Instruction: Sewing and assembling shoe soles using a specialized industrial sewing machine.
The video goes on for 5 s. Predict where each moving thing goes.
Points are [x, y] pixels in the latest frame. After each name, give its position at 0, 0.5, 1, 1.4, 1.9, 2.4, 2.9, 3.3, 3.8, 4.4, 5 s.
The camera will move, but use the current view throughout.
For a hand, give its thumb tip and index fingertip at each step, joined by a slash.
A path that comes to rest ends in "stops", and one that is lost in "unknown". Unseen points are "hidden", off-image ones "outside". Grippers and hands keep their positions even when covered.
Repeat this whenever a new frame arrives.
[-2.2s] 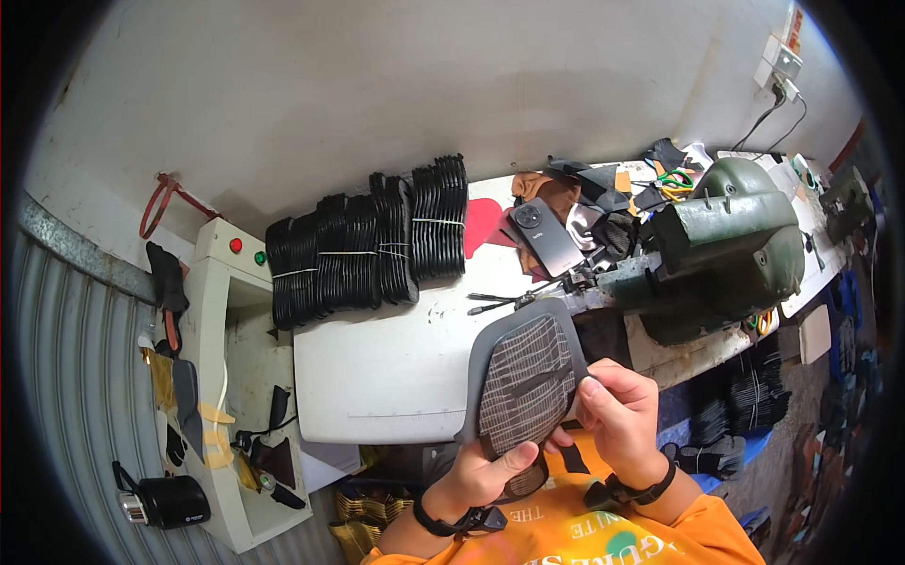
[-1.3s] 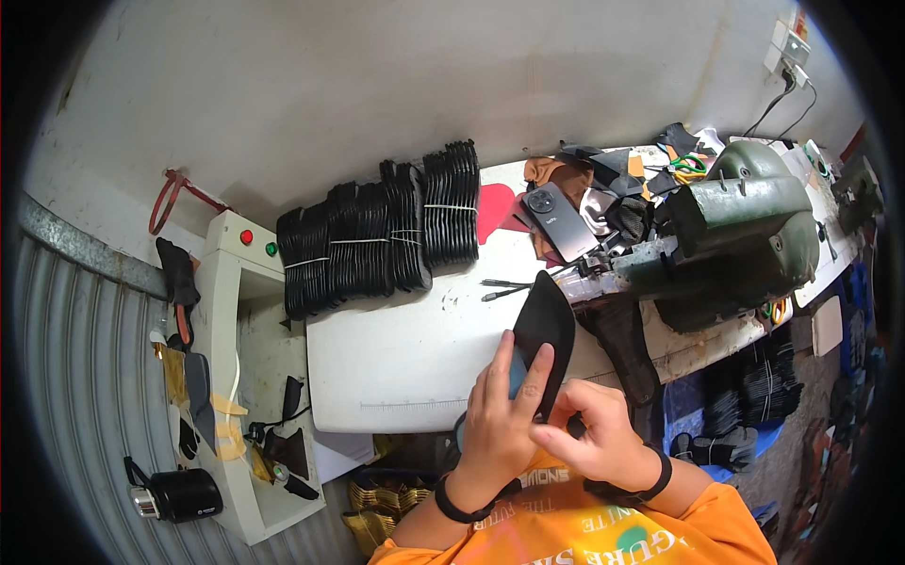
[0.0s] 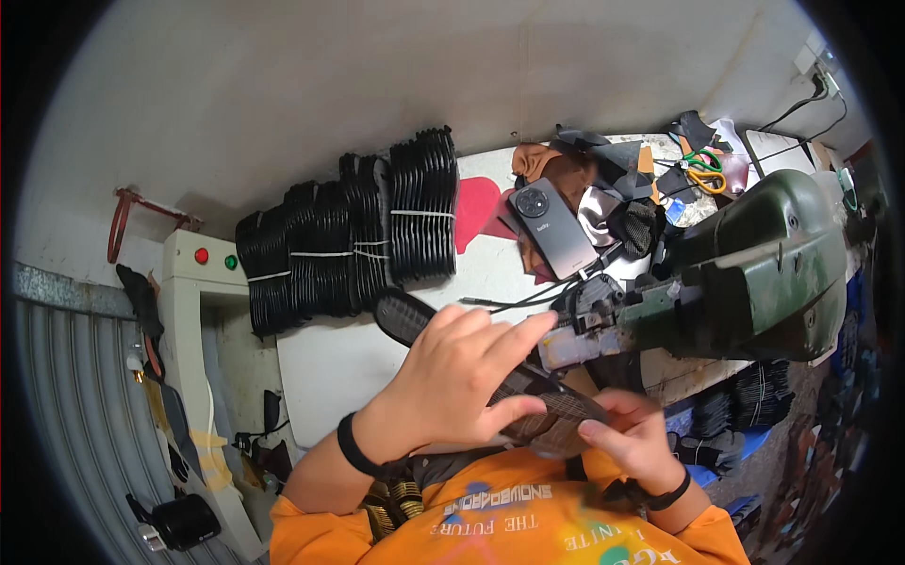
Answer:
grey patterned shoe sole: [509, 384] [538, 353] [521, 339] [509, 337] [505, 356] [516, 388] [550, 383] [541, 411] [612, 370] hidden hidden
small stack of black soles: [617, 373] [617, 373] [617, 373] [617, 373] [617, 373] [617, 373] [617, 373] [617, 373] [614, 377] [599, 363] [458, 440]
left hand: [543, 407]/[549, 321] [567, 368]/[601, 275] [551, 342]/[565, 290] [537, 332]/[528, 296] [519, 331]/[495, 311] [522, 367]/[488, 377] [541, 355]/[543, 369] [520, 388]/[528, 391] [469, 433]/[470, 427] [463, 426]/[468, 421] [415, 440]/[410, 407]
right hand: [582, 428]/[579, 414] [582, 427]/[573, 431] [574, 397]/[570, 405] [570, 370]/[577, 400] [575, 364]/[572, 390] [583, 349]/[576, 385] [587, 366]/[594, 397] [573, 395]/[585, 427] [603, 418]/[639, 365] [587, 406]/[631, 365] [525, 450]/[512, 425]

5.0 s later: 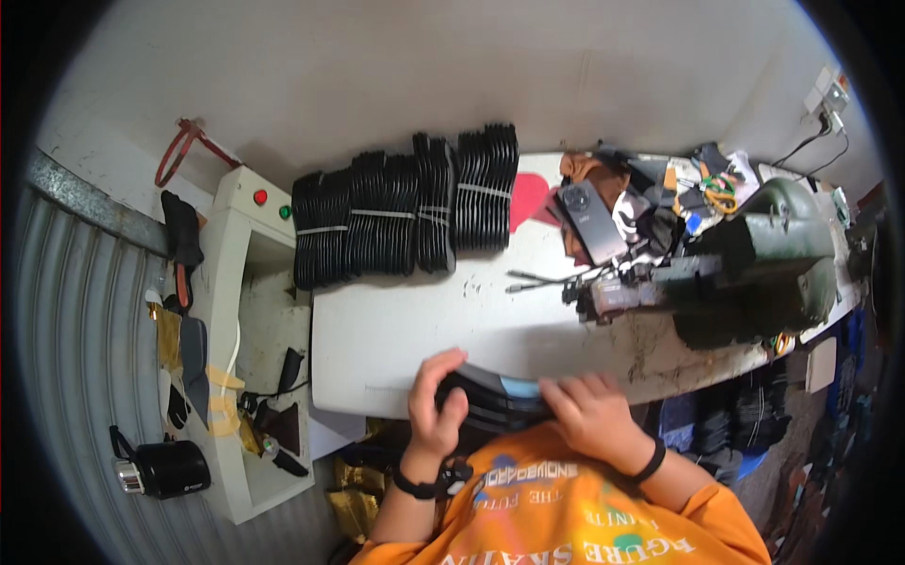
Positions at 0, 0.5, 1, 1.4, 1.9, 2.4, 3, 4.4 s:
small stack of black soles: [498, 400] [513, 384] [474, 387] [486, 400] [504, 408] [432, 382] [430, 373] [490, 406]
left hand: [463, 389]/[459, 360] [446, 366]/[455, 349] [470, 437]/[502, 392] [480, 444]/[509, 404] [500, 454]/[539, 383] [460, 403]/[481, 375] [429, 454]/[532, 398] [519, 455]/[530, 416]
right hand: [557, 417]/[551, 386] [562, 407]/[569, 359] [563, 417]/[557, 389] [624, 360]/[631, 356] [595, 393]/[586, 385] [582, 442]/[582, 436] [612, 379]/[607, 358] [609, 442]/[596, 376]

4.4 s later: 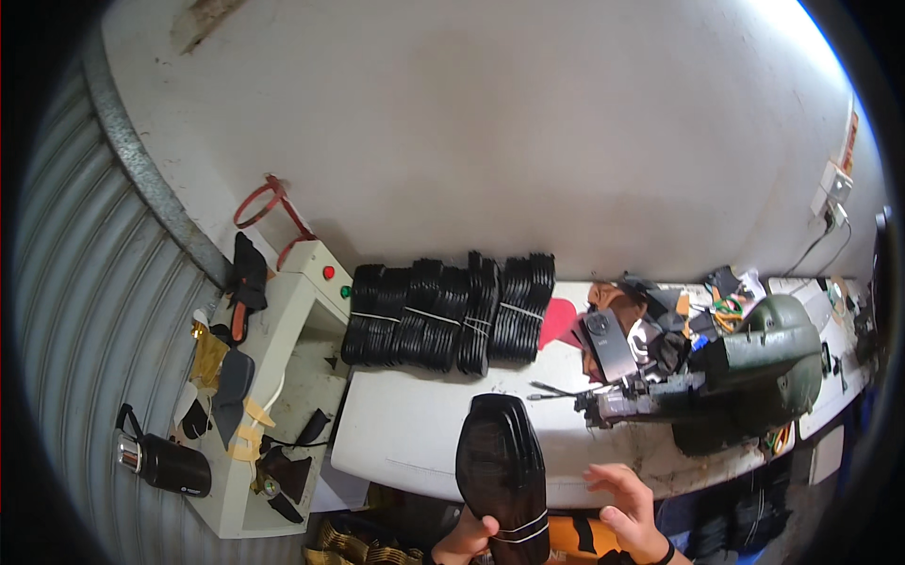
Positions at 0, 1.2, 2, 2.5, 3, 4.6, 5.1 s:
small stack of black soles: [503, 480] [529, 493] [463, 439] [374, 281] [369, 286] stops
thick bundle of soles with grey flaps: hidden hidden hidden hidden outside outside [681, 563]
white rubber band: [520, 531] hidden [475, 416] [375, 269] hidden [366, 269] [366, 269]
left hand: [520, 526]/[534, 499] [522, 509]/[538, 493] [449, 493]/[427, 446] [364, 327]/[353, 297] [355, 323]/[327, 298] [476, 456]/[478, 440] outside/[670, 518]
right hand: [599, 517]/[596, 466] [537, 533]/[567, 465] [528, 508]/[508, 502] [632, 526]/[635, 515] [624, 551]/[628, 547] outside outside/[724, 516]

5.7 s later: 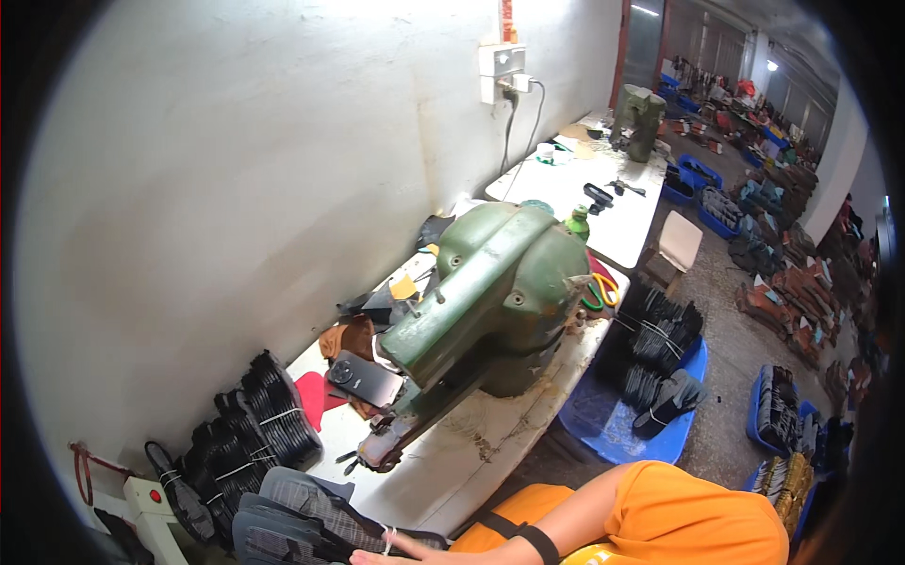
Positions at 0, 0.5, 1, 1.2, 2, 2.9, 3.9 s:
thick bundle of soles with grey flaps: [290, 537] outside outside outside outside outside outside
thin banded bundle of grey soles: [328, 508] [412, 508] [408, 505] [409, 504] hidden outside outside
left hand: [475, 485]/[480, 431] outside/[385, 544] outside/[374, 552] outside/[374, 549] outside outside outside/[325, 563]
right hand: outside outside/[400, 511] outside/[395, 537] [438, 542]/[401, 515] [460, 543]/[442, 529] outside [493, 448]/[505, 450]

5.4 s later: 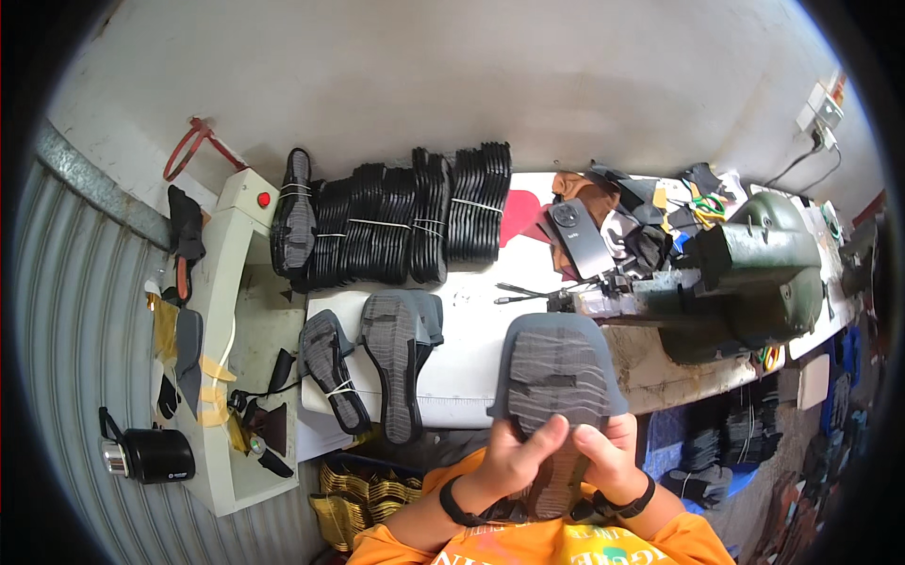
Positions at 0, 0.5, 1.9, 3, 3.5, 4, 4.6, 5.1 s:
grey patterned shoe sole: [556, 403] [550, 411] [552, 404] [573, 289] [577, 283] [557, 285] [556, 315] [578, 346]
left hand: [560, 420]/[560, 384] [537, 423]/[547, 384] [476, 407]/[532, 381] [585, 326]/[598, 272] [587, 318]/[588, 272] [569, 296]/[563, 265] [567, 309]/[539, 307] [575, 321]/[564, 355]
right hand: [587, 427]/[568, 400] [583, 406]/[546, 390] [572, 429]/[565, 404] [600, 368]/[587, 373] [599, 363]/[591, 368] [589, 330]/[588, 359] [596, 318]/[590, 346] [603, 332]/[611, 366]

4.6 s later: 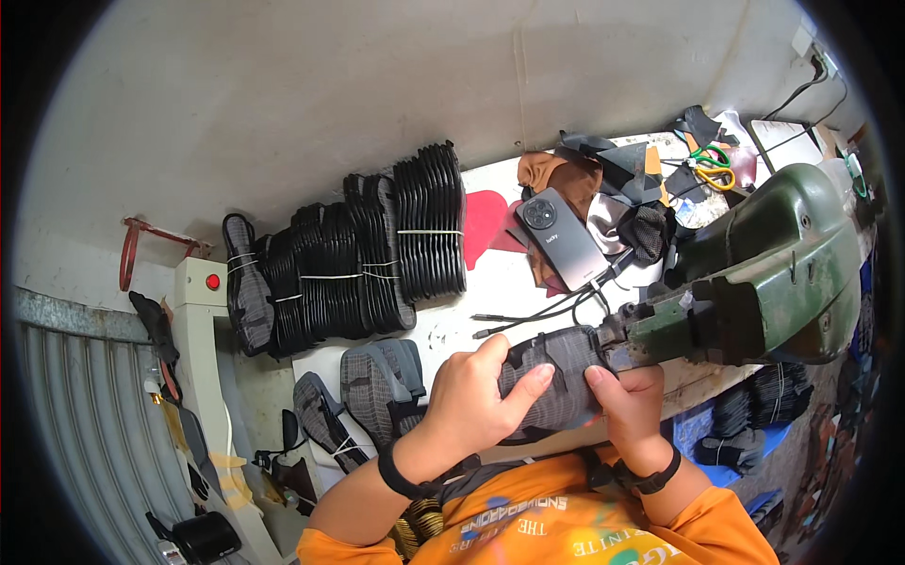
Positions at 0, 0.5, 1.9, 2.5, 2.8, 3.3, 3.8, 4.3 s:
grey patterned shoe sole: [530, 388] [564, 414] [633, 376] [570, 460] stops
left hand: [547, 369]/[515, 366] [560, 379]/[553, 412] [353, 400]/[380, 386] [404, 366]/[401, 356] [448, 378]/[443, 370] [386, 345]/[390, 342] [373, 328]/[396, 340] [273, 426]/[318, 430]
right hand: [588, 364]/[584, 396] [598, 378]/[610, 413] [632, 403]/[650, 365] [474, 524]/[478, 482] [479, 532]/[478, 490] [481, 536]/[488, 498] [484, 537]/[486, 502] [471, 556]/[483, 516]

